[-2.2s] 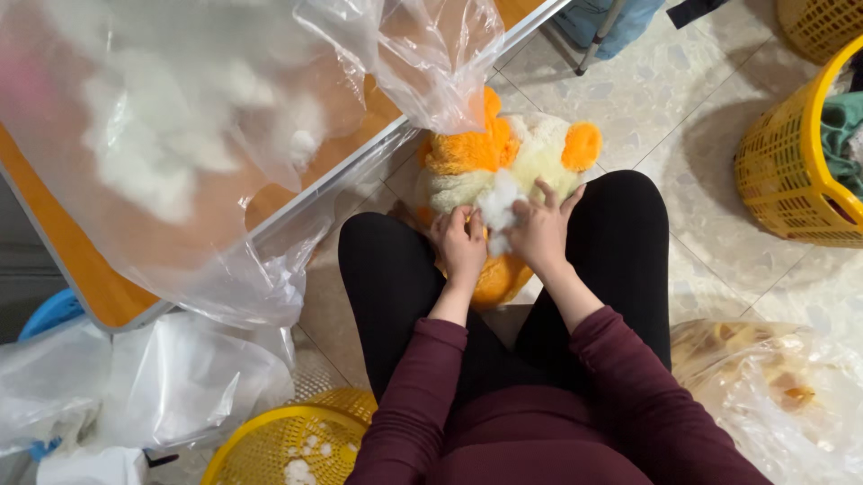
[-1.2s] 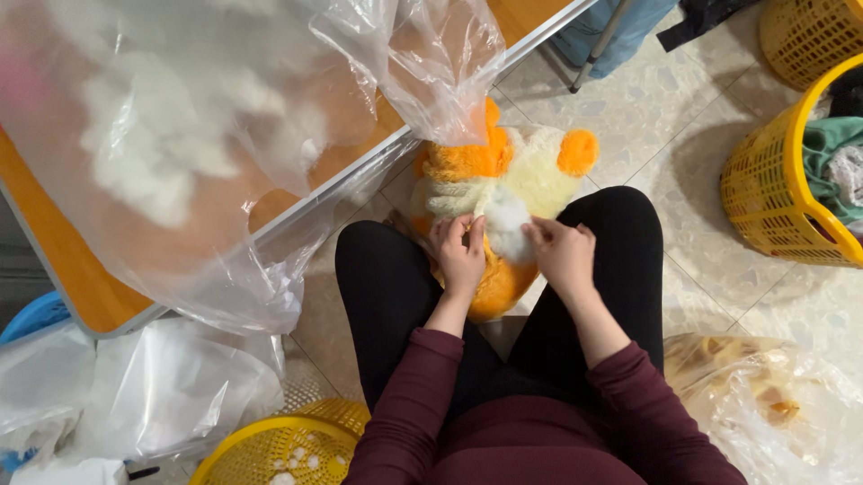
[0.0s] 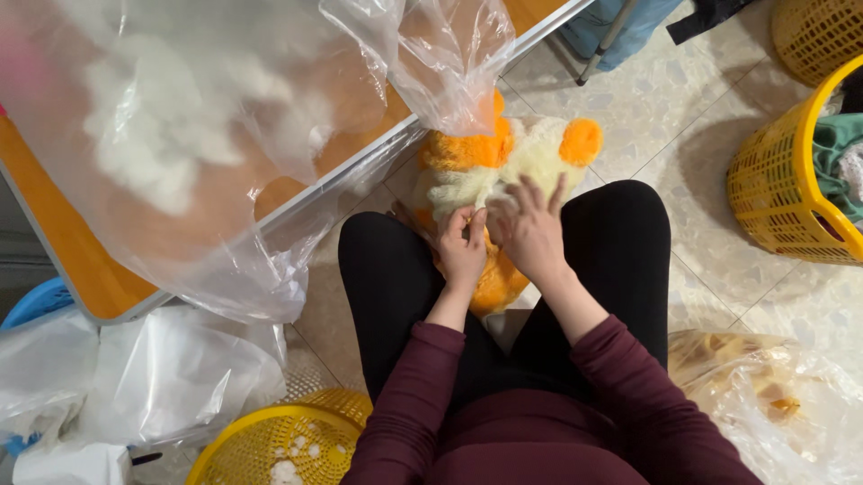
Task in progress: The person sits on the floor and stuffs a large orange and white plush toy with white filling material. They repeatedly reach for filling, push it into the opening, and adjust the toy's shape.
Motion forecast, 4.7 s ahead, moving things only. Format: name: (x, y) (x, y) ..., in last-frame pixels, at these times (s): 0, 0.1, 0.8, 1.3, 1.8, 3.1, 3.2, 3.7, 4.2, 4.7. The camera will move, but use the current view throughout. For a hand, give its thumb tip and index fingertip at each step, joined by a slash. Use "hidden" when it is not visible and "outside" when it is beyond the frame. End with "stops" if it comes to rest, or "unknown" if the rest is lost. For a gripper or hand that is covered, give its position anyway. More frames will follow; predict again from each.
orange and white plush toy: (502, 185) (503, 183) (502, 186) (501, 190) (483, 193) (470, 201) (472, 200) (482, 196) stops
clump of white filling: hidden hidden hidden hidden hidden (495, 196) (486, 212) hidden hidden hidden
left hand: (483, 213)/(477, 214) (484, 211)/(478, 213) (489, 214)/(482, 217) (491, 216)/(482, 216) (475, 216)/(465, 203) (465, 209)/(458, 213) (464, 210)/(458, 214) (455, 210)/(452, 218) (457, 209)/(453, 216) (464, 209)/(458, 215)
right hand: (498, 219)/(495, 202) (497, 236)/(488, 216) (502, 224)/(501, 212) (500, 249)/(495, 227) (432, 218)/(412, 196) (507, 202)/(512, 193) (497, 219)/(500, 212) (475, 261)/(481, 246) (474, 260)/(488, 232) (474, 272)/(491, 260)

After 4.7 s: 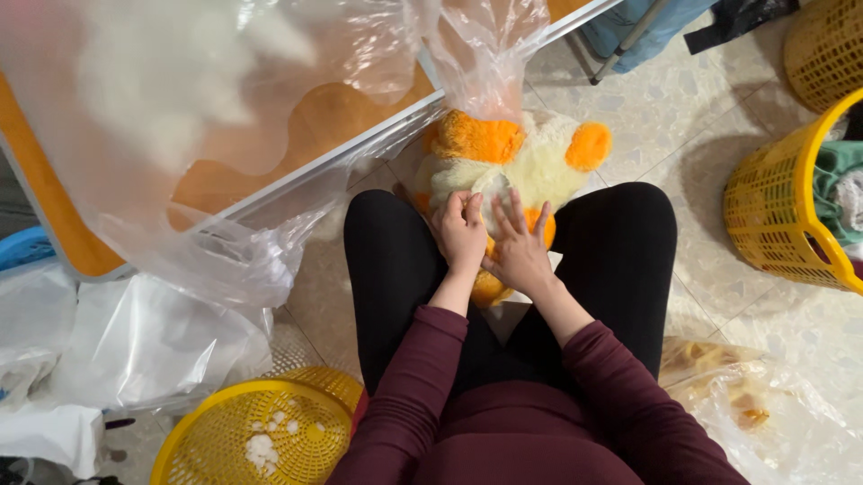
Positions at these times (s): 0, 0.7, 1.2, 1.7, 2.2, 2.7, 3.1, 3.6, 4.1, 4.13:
left hand: (479, 196)/(473, 201) (481, 195)/(473, 199) (509, 215)/(503, 213) (514, 215)/(508, 213) (515, 215)/(508, 214) (511, 212)/(504, 209) (459, 191)/(458, 193) (458, 200)/(453, 199) (467, 213)/(463, 211) (472, 215)/(468, 213)
right hand: (481, 261)/(499, 250) (489, 261)/(501, 256) (518, 181)/(503, 165) (524, 204)/(509, 145) (527, 173)/(523, 155) (544, 194)/(548, 156) (561, 174)/(588, 145) (519, 198)/(524, 188) (483, 218)/(524, 202) (483, 218)/(523, 202)

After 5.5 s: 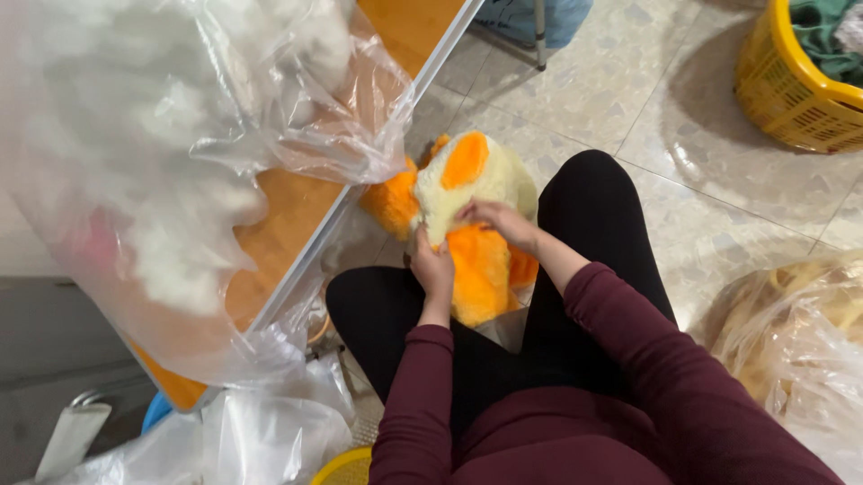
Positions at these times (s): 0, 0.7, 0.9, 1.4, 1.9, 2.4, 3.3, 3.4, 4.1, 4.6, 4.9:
orange and white plush toy: (469, 216) (467, 251) (464, 257) (459, 227) (454, 246) (506, 246) (510, 234) (512, 230) (521, 212) (515, 198) (513, 209)
left hand: (444, 236)/(423, 216) (396, 252)/(409, 244) (394, 255)/(401, 246) (401, 259)/(391, 246) (394, 247)/(389, 225) (484, 240)/(505, 225) (469, 167)/(465, 157) (469, 163)/(464, 155) (436, 191)/(435, 194) (466, 198)/(444, 191) (465, 210)/(444, 202)
right hand: (474, 214)/(458, 215) (488, 230)/(475, 196) (498, 259)/(488, 242) (519, 191)/(513, 182) (512, 277)/(502, 269) (487, 193)/(512, 169) (507, 182)/(508, 177) (509, 170)/(512, 162) (563, 110)/(553, 105) (571, 109)/(568, 90) (554, 122)/(548, 106)

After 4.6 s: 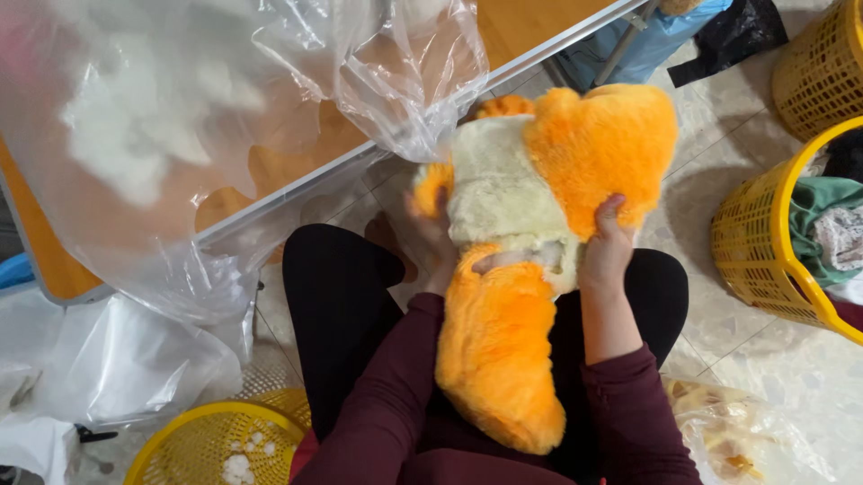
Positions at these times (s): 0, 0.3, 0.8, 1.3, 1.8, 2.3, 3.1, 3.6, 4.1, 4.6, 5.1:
orange and white plush toy: (519, 242) (510, 250) (528, 252) (529, 254) (490, 209) (463, 238) (431, 236) (389, 260) (387, 265) (375, 268) (400, 241)
left hand: (469, 217)/(450, 199) (459, 226)/(442, 208) (482, 251)/(473, 228) (552, 299)/(508, 212) (439, 195)/(440, 172) (440, 259)/(438, 264) (340, 179)/(343, 154) (299, 229)/(302, 209) (299, 269)/(300, 245) (339, 276)/(335, 251) (330, 285)/(334, 256)
right hand: (619, 194)/(621, 173) (596, 196)/(595, 178) (603, 190)/(592, 174) (594, 186)/(567, 171) (593, 182)/(571, 181) (645, 194)/(630, 184) (536, 249)/(552, 208) (477, 245)/(490, 219) (454, 232)/(466, 210) (421, 254)/(424, 231) (452, 267)/(460, 242)

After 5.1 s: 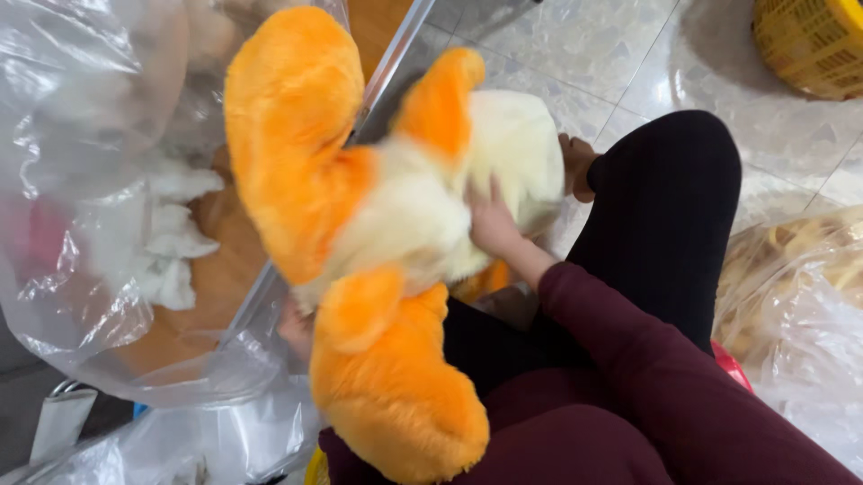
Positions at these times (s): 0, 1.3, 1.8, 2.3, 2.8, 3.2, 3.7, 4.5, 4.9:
orange and white plush toy: (398, 236) (442, 232) (435, 243) (448, 250) (423, 230) (480, 242) (491, 228) (482, 232) (480, 226)
left hand: (349, 306)/(339, 280) (443, 228)/(418, 180) (409, 272)/(378, 249) (418, 278)/(415, 253) (385, 265)/(371, 240) (470, 261)/(475, 224) (438, 206)/(424, 179) (439, 214)/(430, 214) (462, 225)/(421, 206)
right hand: (463, 232)/(461, 205) (472, 197)/(454, 203) (462, 193)/(445, 199) (492, 207)/(494, 199) (490, 173)/(490, 160) (505, 157)/(513, 120) (509, 172)/(535, 150) (465, 220)/(480, 205) (471, 212)/(480, 203)

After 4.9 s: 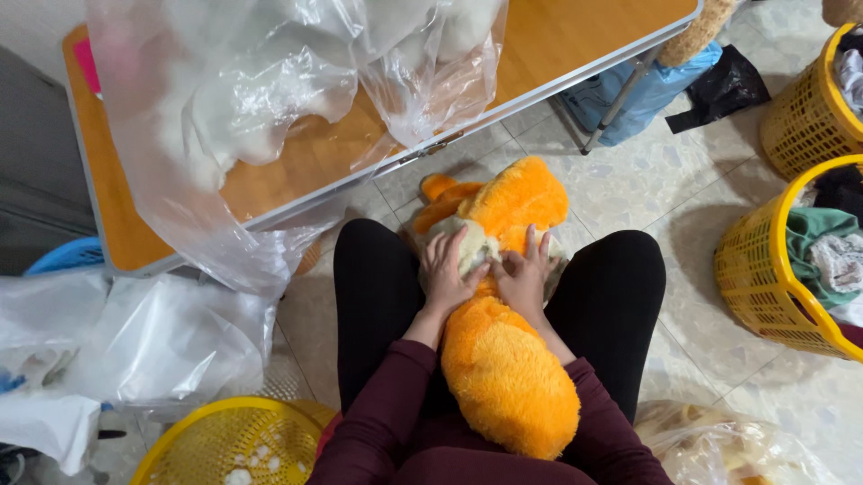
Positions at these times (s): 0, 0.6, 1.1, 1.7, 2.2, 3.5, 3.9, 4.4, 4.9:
small tuft of white filling: hidden hidden hidden hidden (341, 121) (496, 245) (497, 248) hidden hidden
left hand: (484, 266)/(463, 231) (459, 272)/(459, 242) (480, 273)/(470, 228) (381, 168)/(347, 141) (345, 135)/(339, 122) (488, 261)/(491, 235) (488, 259)/(486, 256) (479, 216)/(481, 197) (481, 243)/(466, 216)

